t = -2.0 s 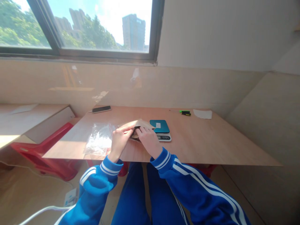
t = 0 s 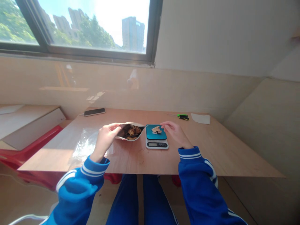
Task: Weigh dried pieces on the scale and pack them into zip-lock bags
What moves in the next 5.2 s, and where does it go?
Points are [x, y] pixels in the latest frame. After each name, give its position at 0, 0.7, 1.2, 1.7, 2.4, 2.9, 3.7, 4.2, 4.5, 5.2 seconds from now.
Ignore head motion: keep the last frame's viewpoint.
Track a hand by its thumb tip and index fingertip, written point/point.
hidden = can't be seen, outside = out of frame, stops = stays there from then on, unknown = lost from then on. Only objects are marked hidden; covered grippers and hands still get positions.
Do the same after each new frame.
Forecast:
brown paper pouch with red label: [129, 131] [128, 126] [127, 127] [128, 126] [128, 126] [128, 126] [128, 127] [126, 127] [125, 127] [126, 124]
bunch of dried peel pieces: [157, 130] [157, 130] [161, 129] [186, 140] [186, 139] [187, 139] [157, 129] stops
left hand: [122, 127]/[124, 126] [120, 119]/[121, 121] [120, 120]/[123, 122] [119, 120]/[121, 121] [119, 120]/[121, 121] [119, 121]/[121, 122] [120, 121]/[122, 123] [123, 121]/[125, 123] [124, 120]/[126, 123] [122, 116]/[123, 119]
right hand: [165, 125]/[160, 125] [164, 145]/[161, 146] [161, 130]/[160, 127] [185, 141]/[186, 137] [185, 141]/[186, 137] [185, 141]/[187, 136] [159, 124]/[159, 119] [133, 132]/[127, 135] [132, 129]/[132, 131] [154, 116]/[153, 111]

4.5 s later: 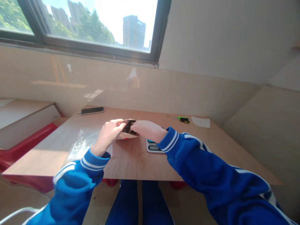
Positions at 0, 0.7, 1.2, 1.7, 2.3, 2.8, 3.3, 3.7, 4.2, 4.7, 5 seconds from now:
brown paper pouch with red label: [127, 129] [128, 126] [129, 127] [128, 130] [128, 130] [128, 125] [125, 121] stops
tan dried peel piece: hidden [158, 115] [152, 134] hidden hidden [152, 134] stops
clump of dark dried peel pieces: hidden hidden hidden hidden [134, 130] [146, 116] [163, 135] stops
small dark dried peel piece: hidden hidden hidden hidden hidden hidden hidden [170, 124] [165, 126] [164, 129] [164, 130]
left hand: [126, 123]/[127, 126] [124, 118]/[125, 121] [125, 120]/[125, 123] [128, 124]/[128, 126] [126, 135]/[127, 124] [123, 128]/[125, 127] [118, 119]/[118, 120] [118, 119]/[117, 120] [116, 118]/[115, 118] [118, 121]/[112, 118] [111, 132]/[103, 127]
right hand: [134, 132]/[135, 135] [159, 120]/[157, 114] [154, 126]/[151, 125] [133, 131]/[130, 131] [137, 127]/[128, 129] [148, 114]/[147, 110] [164, 133]/[166, 131] [170, 127]/[172, 125] [166, 128]/[167, 126] [170, 131]/[166, 129] [179, 141]/[175, 140]

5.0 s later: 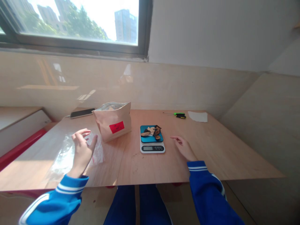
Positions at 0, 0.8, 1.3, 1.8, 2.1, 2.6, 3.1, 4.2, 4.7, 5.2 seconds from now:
brown paper pouch with red label: [114, 121] [114, 121] [114, 121] [119, 131] [123, 137] [124, 139] stops
left hand: [98, 136]/[89, 131] [106, 160]/[108, 161] [101, 151]/[99, 144] [112, 139]/[102, 124] [105, 145]/[115, 133] [113, 147]/[118, 138] [114, 147]/[119, 139] [115, 146]/[119, 140] [116, 147]/[119, 140] [113, 146]/[118, 139]
right hand: [174, 139]/[170, 138] [183, 152]/[180, 152] [158, 139]/[153, 133] [132, 137]/[120, 133] [138, 147]/[126, 146] [133, 146]/[127, 142] unknown

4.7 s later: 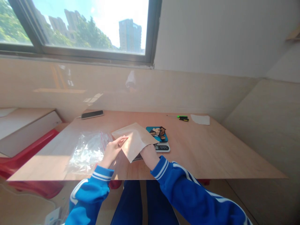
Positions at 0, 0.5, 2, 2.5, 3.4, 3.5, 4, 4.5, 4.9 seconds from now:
brown paper pouch with red label: [134, 139] [133, 139] [133, 135] [133, 135] [133, 137] [133, 137] [132, 136] [126, 121] [122, 118]
small dried peel sliver: hidden hidden hidden hidden hidden hidden [141, 141] [159, 134] [156, 137]
left hand: [126, 144]/[129, 139] [124, 143]/[127, 138] [122, 140]/[126, 134] [121, 141]/[126, 135] [123, 142]/[127, 136] [123, 142]/[127, 136] [122, 141]/[126, 135] [118, 125]/[117, 126] [115, 122]/[115, 123]

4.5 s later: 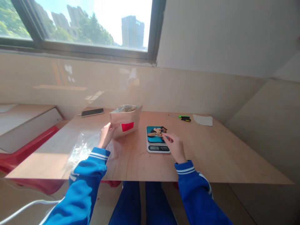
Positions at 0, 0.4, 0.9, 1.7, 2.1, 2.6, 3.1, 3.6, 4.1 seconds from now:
clear zip-lock bag: [109, 152] [109, 152] [109, 152] [124, 152] [124, 150] [128, 136] [127, 142] [140, 145] [143, 148]
left hand: [118, 124]/[117, 125] [115, 121]/[115, 122] [113, 126]/[110, 124] [125, 156]/[124, 148] [126, 149]/[127, 141] [127, 141]/[125, 131] [127, 148]/[118, 140] [142, 148]/[137, 143] [145, 147]/[139, 143]
right hand: [164, 135]/[161, 134] [158, 141]/[156, 138] [170, 151]/[165, 149] [150, 156]/[148, 149] [137, 145]/[135, 148] [162, 134]/[165, 128] [164, 136]/[168, 130] [157, 138]/[160, 133] [159, 138]/[161, 136]

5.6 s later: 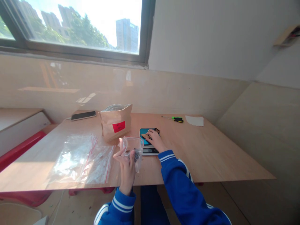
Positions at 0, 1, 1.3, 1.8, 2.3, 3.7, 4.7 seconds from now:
clear zip-lock bag: [133, 153] [133, 152] [133, 152] [137, 151] [148, 166] [150, 180] [153, 180]
bunch of dried peel pieces: [136, 156] [133, 149] [133, 149] [136, 150] [151, 182] [156, 208] [160, 212]
left hand: [132, 150]/[127, 149] [133, 149]/[128, 148] [132, 149]/[127, 148] [135, 152]/[131, 151] [128, 160]/[128, 151] [128, 167]/[129, 165] [132, 168]/[133, 168]
right hand: [145, 138]/[145, 136] [156, 130]/[153, 127] [153, 128]/[153, 124] [144, 152]/[147, 139] [166, 161]/[157, 151] [175, 168]/[165, 163] [178, 170]/[170, 169]

